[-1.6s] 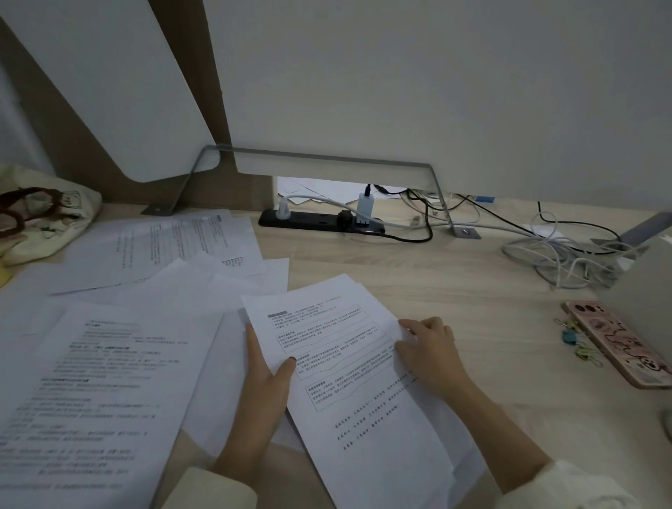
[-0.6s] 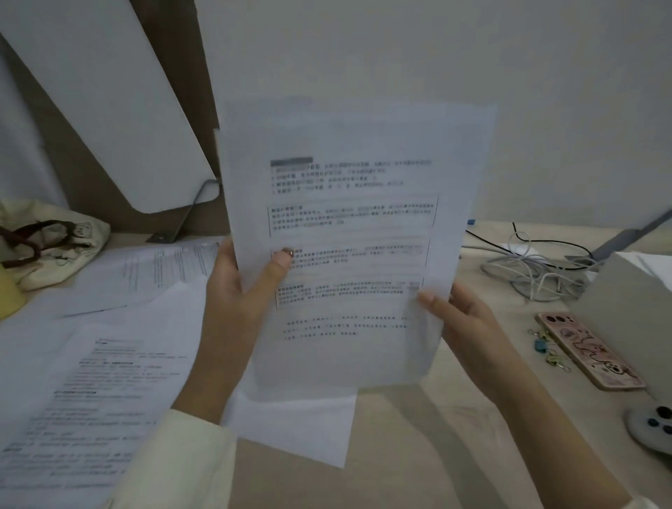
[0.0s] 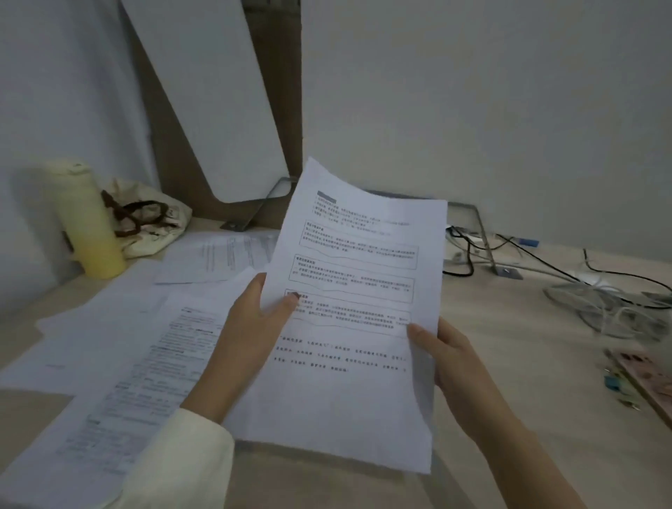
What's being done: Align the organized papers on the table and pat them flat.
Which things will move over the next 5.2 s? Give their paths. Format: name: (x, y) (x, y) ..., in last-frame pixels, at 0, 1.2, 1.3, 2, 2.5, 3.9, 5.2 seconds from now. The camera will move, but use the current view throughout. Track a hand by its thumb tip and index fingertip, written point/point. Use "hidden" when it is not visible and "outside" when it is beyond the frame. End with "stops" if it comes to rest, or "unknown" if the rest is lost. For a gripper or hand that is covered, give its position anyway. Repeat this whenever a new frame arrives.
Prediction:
paper stack with boxed text: (349, 310) (175, 388) (176, 388) (206, 267) (318, 289) (530, 424) (513, 391)
white printed paper sheet: (339, 386) (339, 386) (339, 386) (339, 386) (339, 386) (339, 386) (332, 272)
left hand: (297, 287)/(295, 269) (134, 362)/(108, 374) (131, 361)/(114, 366) (128, 275)/(127, 262) (261, 322)/(253, 292) (466, 383)/(459, 362) (249, 392)/(222, 333)
right hand: (407, 326)/(394, 309) (234, 401)/(226, 389) (232, 401)/(229, 386) (290, 313)/(282, 288) (379, 332)/(367, 318) (578, 430)/(598, 408) (386, 307)/(373, 298)

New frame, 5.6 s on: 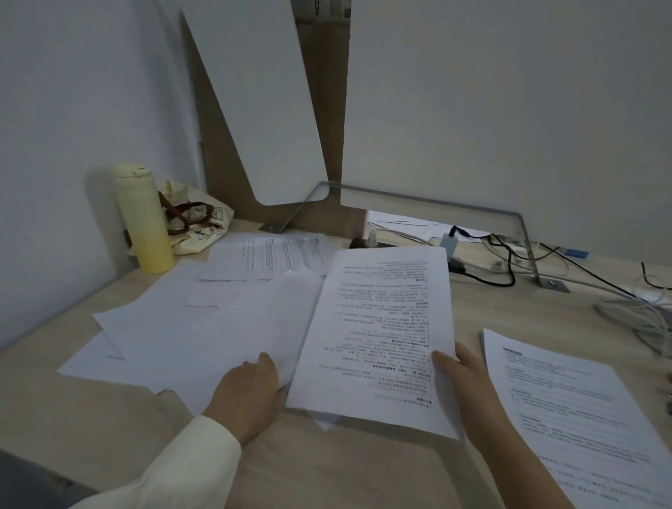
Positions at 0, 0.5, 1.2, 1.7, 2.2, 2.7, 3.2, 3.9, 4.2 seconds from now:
white printed paper sheet: (383, 331) (401, 318) (312, 335) (267, 341) (307, 354) (342, 399) (276, 393) (281, 390) (274, 407)
white printed paper sheet: (236, 336) (260, 299) (235, 340) hidden hidden hidden hidden hidden hidden
white printed paper sheet: (324, 382) (324, 382) (324, 382) (324, 382) (324, 382) (324, 382) (329, 324) (340, 215) (304, 306)
left hand: (275, 384)/(266, 358) (222, 305)/(230, 296) (243, 361)/(259, 356) (248, 331)/(250, 315) (297, 381)/(304, 421) (322, 363)/(333, 354) (232, 364)/(237, 353) (232, 367)/(245, 361) (208, 343)/(236, 348)
right hand: (433, 354)/(420, 341) (451, 346)/(445, 328) (384, 350)/(370, 346) (350, 356)/(342, 385) (387, 364)/(372, 345) (390, 317)/(395, 327) (379, 335)/(405, 327) (424, 250)/(413, 240) (401, 344)/(388, 344)

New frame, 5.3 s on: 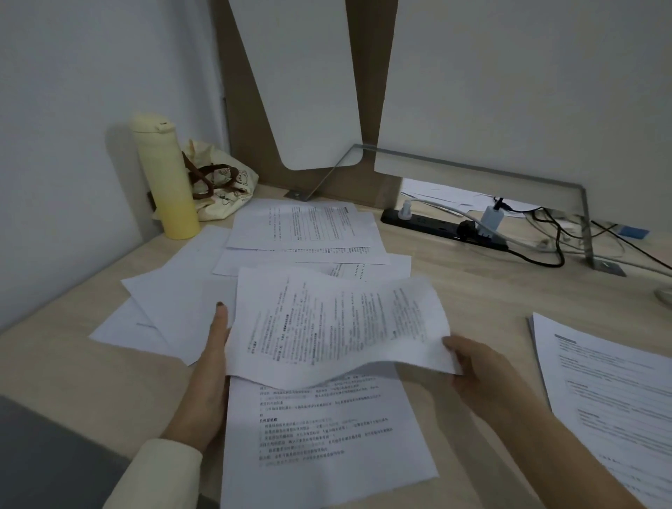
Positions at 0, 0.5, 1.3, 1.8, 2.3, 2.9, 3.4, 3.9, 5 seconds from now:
white printed paper sheet: (320, 415) (318, 411) (329, 469) hidden hidden hidden hidden hidden hidden
white printed paper sheet: (336, 325) (359, 332) (316, 326) (340, 390) (358, 234) (379, 274) (659, 391) outside (579, 355)
left hand: (229, 309)/(271, 318) (260, 322)/(280, 319) (254, 315)/(260, 288) (288, 368)/(297, 341) (296, 266)/(290, 232) (319, 297)/(319, 270) (542, 336)/(551, 360) (572, 394)/(555, 413) (437, 320)/(430, 304)
right hand: (436, 345)/(426, 345) (426, 364)/(412, 354) (388, 311)/(389, 311) (393, 355)/(384, 367) (433, 293)/(427, 261) (449, 304)/(432, 289) outside outside (579, 361)/(593, 333)

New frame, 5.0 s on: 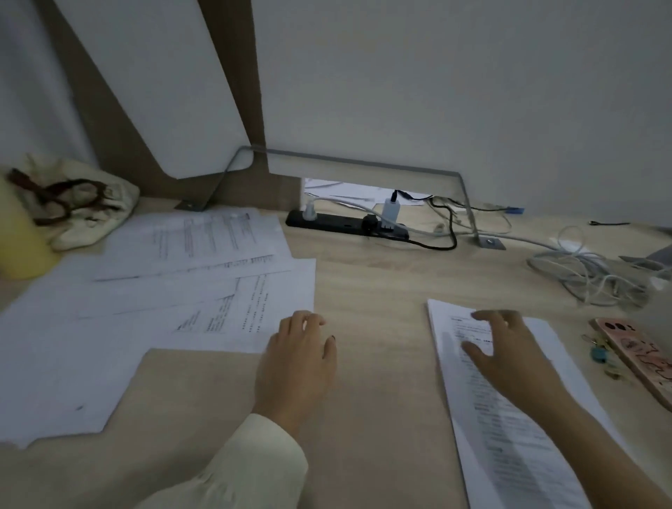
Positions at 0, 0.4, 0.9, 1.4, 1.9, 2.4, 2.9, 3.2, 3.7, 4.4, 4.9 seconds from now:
bunch of printed paper sheets: (194, 239) (194, 239) (201, 243) (201, 227) (240, 238) (283, 339) (280, 339) (267, 344) (306, 365) (381, 302) (354, 261)
white printed paper sheet: (158, 294) (158, 294) (158, 294) (166, 284) (163, 250) (108, 257) (39, 300) (61, 300) (199, 320) (219, 318) (221, 331)
left hand: (331, 327)/(326, 310) (181, 306)/(165, 280) (178, 312)/(168, 324) (191, 349)/(152, 325) (135, 330)/(139, 314) (56, 340)/(74, 334) (14, 368)/(31, 356) (20, 338)/(37, 311) (122, 355)/(127, 355) (165, 367)/(166, 373) (189, 383)/(206, 382)
right hand: (460, 342)/(471, 312) (259, 285)/(260, 253) (238, 274)/(222, 249) (253, 235)/(244, 233) (289, 240)/(284, 245) (336, 292)/(327, 298) (332, 288)/(317, 297) (306, 327)/(300, 316) (337, 331)/(328, 324) (427, 296)/(422, 284) (390, 291)/(386, 277)

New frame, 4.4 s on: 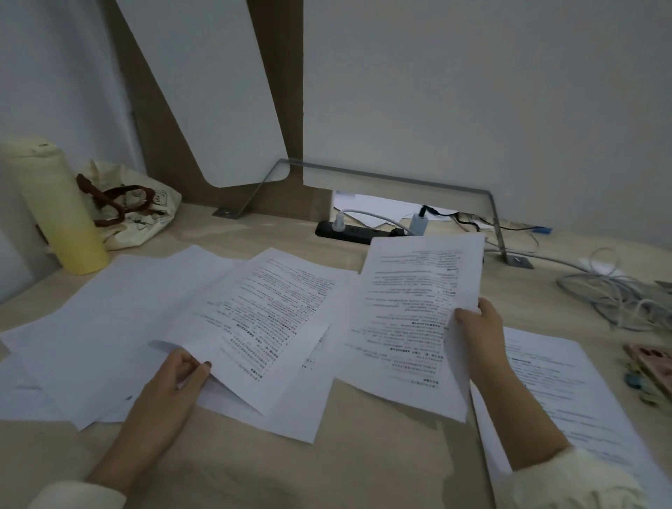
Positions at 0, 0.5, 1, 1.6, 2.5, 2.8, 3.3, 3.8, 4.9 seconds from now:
bunch of printed paper sheets: (410, 315) (386, 275) (281, 341) (244, 294) (290, 346) (285, 348) (289, 345) (305, 349) (342, 273)
white printed paper sheet: (257, 320) (260, 332) (181, 361) hidden hidden hidden hidden hidden hidden
left hand: (210, 362)/(211, 368) (234, 378)/(248, 379) (245, 380)/(248, 364) (191, 217)/(213, 219) (244, 290)/(247, 282) (234, 312)/(227, 298) (231, 316)/(225, 316) (248, 313)/(237, 308) (312, 294)/(304, 282)
right hand: (459, 311)/(454, 299) (424, 303)/(420, 289) (333, 336)/(327, 323) (300, 253)/(310, 194) (347, 328)/(347, 323) (342, 336)/(343, 328) (356, 322)/(354, 318) (362, 316)/(353, 301) (377, 301)/(366, 297)

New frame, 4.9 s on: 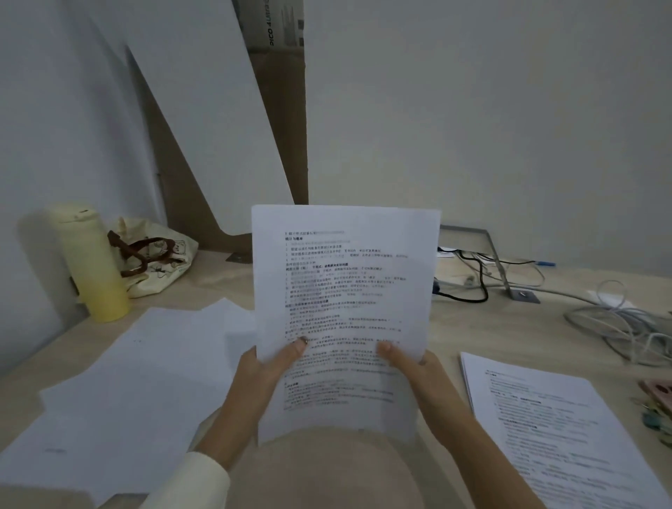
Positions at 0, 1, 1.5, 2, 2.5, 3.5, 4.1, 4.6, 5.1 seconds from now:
bunch of printed paper sheets: (341, 320) (582, 497) (578, 493) (502, 416) stops
white printed paper sheet: (147, 373) (147, 373) (147, 373) (147, 373) (168, 372) (202, 335) (297, 365) (299, 366) (316, 346)
paper sheet with boxed text: (52, 457) (52, 457) (52, 457) (52, 457) (52, 457) (52, 457) (52, 457) (163, 408) (216, 421)
left hand: (314, 340)/(308, 327) (492, 430)/(486, 449) (487, 428)/(475, 436) (429, 397)/(424, 386) (198, 417)/(158, 390) (155, 394)/(166, 372) (171, 450)/(167, 395) (150, 431)/(90, 435) (226, 449)/(225, 402)
right hand: (376, 344)/(367, 341) outside (662, 480)/(662, 491) (526, 409)/(529, 394) (271, 398)/(268, 374) (277, 365)/(272, 350) (356, 382)/(356, 367) (357, 387)/(359, 384) (364, 377)/(358, 367)

